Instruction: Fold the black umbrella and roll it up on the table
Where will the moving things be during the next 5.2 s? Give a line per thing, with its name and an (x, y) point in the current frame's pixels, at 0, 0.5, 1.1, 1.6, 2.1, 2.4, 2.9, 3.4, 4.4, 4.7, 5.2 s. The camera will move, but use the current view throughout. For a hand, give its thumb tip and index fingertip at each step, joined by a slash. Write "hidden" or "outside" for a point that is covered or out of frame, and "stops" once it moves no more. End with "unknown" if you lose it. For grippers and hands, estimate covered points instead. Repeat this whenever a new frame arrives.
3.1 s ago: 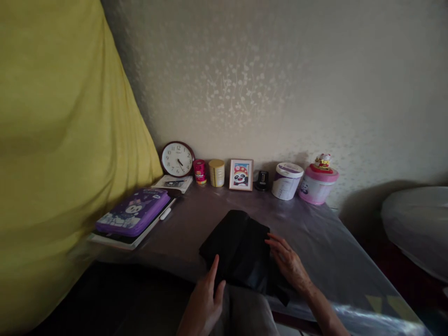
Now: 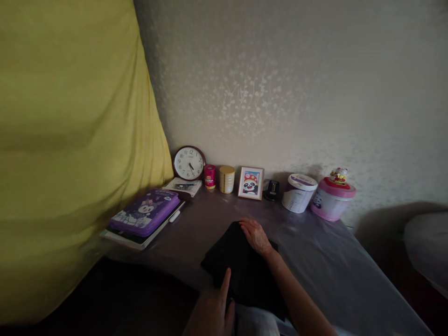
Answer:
black folding umbrella: (239, 262) (240, 263) (240, 261) (240, 257) (240, 256) (240, 253) (238, 253) stops
left hand: (229, 301)/(228, 269) (229, 302)/(228, 270) (229, 301)/(226, 271) (227, 290)/(223, 264) (227, 286)/(223, 261) (225, 280)/(222, 255) (225, 282)/(225, 256) (224, 281)/(223, 262) (224, 283)/(230, 260) stops
right hand: (243, 226)/(239, 224) (236, 230)/(233, 231) (259, 227)/(254, 224) (280, 258)/(271, 251) (277, 259)/(266, 252) (265, 246)/(258, 243) (248, 228)/(241, 226) (232, 226)/(226, 226) (245, 230)/(240, 227) (247, 223)/(242, 220) (241, 226)/(237, 223)

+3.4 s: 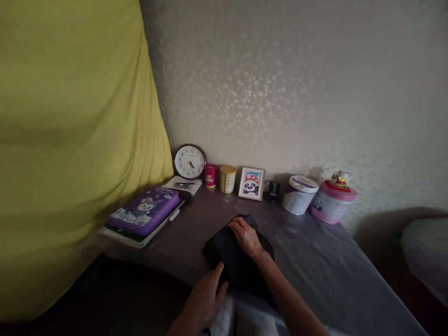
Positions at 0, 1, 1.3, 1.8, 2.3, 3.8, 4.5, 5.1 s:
left hand: (224, 282)/(224, 262) (224, 284)/(231, 260) (224, 283)/(230, 260) (224, 283)/(228, 259) (224, 283)/(226, 258) (232, 281)/(228, 259) (229, 286)/(227, 265) (227, 289)/(234, 264)
right hand: (233, 227)/(227, 226) (246, 231)/(241, 227) (248, 224)/(243, 220) (242, 227)/(238, 223) (270, 236)/(264, 233) (268, 244)/(261, 240) (236, 230)/(230, 228) (233, 232)/(226, 229)

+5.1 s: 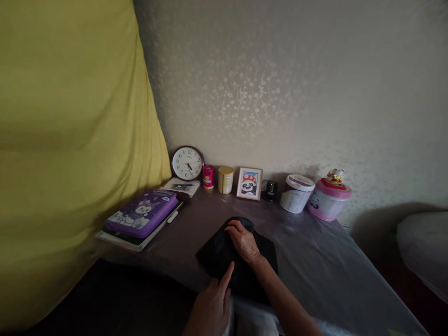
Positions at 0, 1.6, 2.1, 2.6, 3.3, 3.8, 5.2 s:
black folding umbrella: (234, 258) (290, 267) (253, 262) (243, 258) (241, 259) stops
left hand: (227, 288)/(233, 263) (249, 310)/(244, 260) (228, 282)/(221, 257) (226, 283)/(219, 260) (224, 280)/(218, 259) (222, 281)/(220, 259) (222, 286)/(226, 261)

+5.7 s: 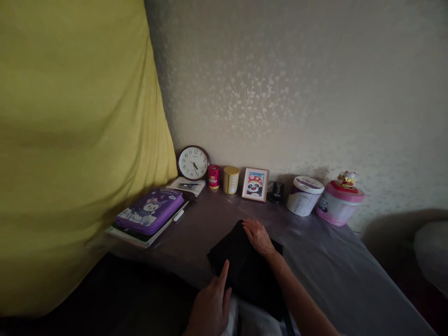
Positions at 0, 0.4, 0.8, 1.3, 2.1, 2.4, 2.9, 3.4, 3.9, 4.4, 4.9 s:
right hand: (245, 227)/(240, 225) (243, 231)/(238, 230) (276, 236)/(271, 233) (285, 273)/(272, 264) (274, 260)/(267, 257) (256, 238)/(250, 236) (234, 233)/(229, 232) (232, 234)/(227, 233) (241, 242)/(236, 237) (234, 247)/(229, 243) (269, 238)/(264, 234)

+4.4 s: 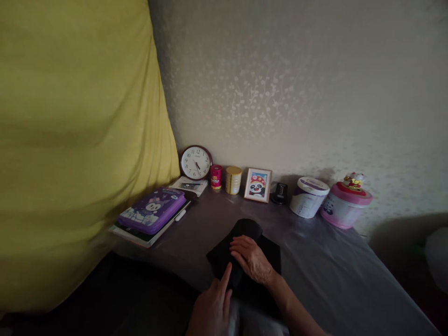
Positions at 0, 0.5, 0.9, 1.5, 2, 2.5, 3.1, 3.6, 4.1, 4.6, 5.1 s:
right hand: (236, 249)/(230, 245) (272, 240)/(266, 237) (285, 268)/(275, 260) (282, 284)/(266, 274) (270, 265)/(260, 259) (248, 246)/(239, 243) (235, 245)/(230, 244) (237, 251)/(232, 246) (253, 233)/(247, 228) (238, 243)/(233, 243) (256, 235)/(251, 231)

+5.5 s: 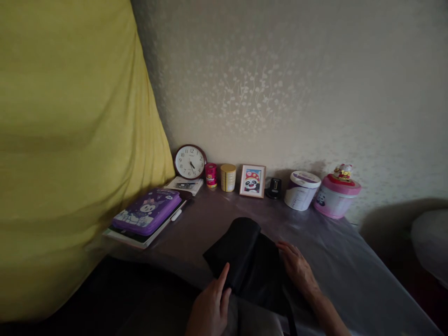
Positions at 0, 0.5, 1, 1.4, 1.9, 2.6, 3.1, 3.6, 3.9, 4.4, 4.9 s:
right hand: (282, 252)/(275, 246) (284, 266)/(271, 257) (279, 264)/(269, 259) (278, 267)/(266, 262) (267, 252)/(258, 248) (238, 236)/(232, 235) (233, 237)/(229, 236) (230, 238)/(226, 238) (239, 248)/(235, 246) (244, 236)/(238, 232) (272, 232)/(267, 230)

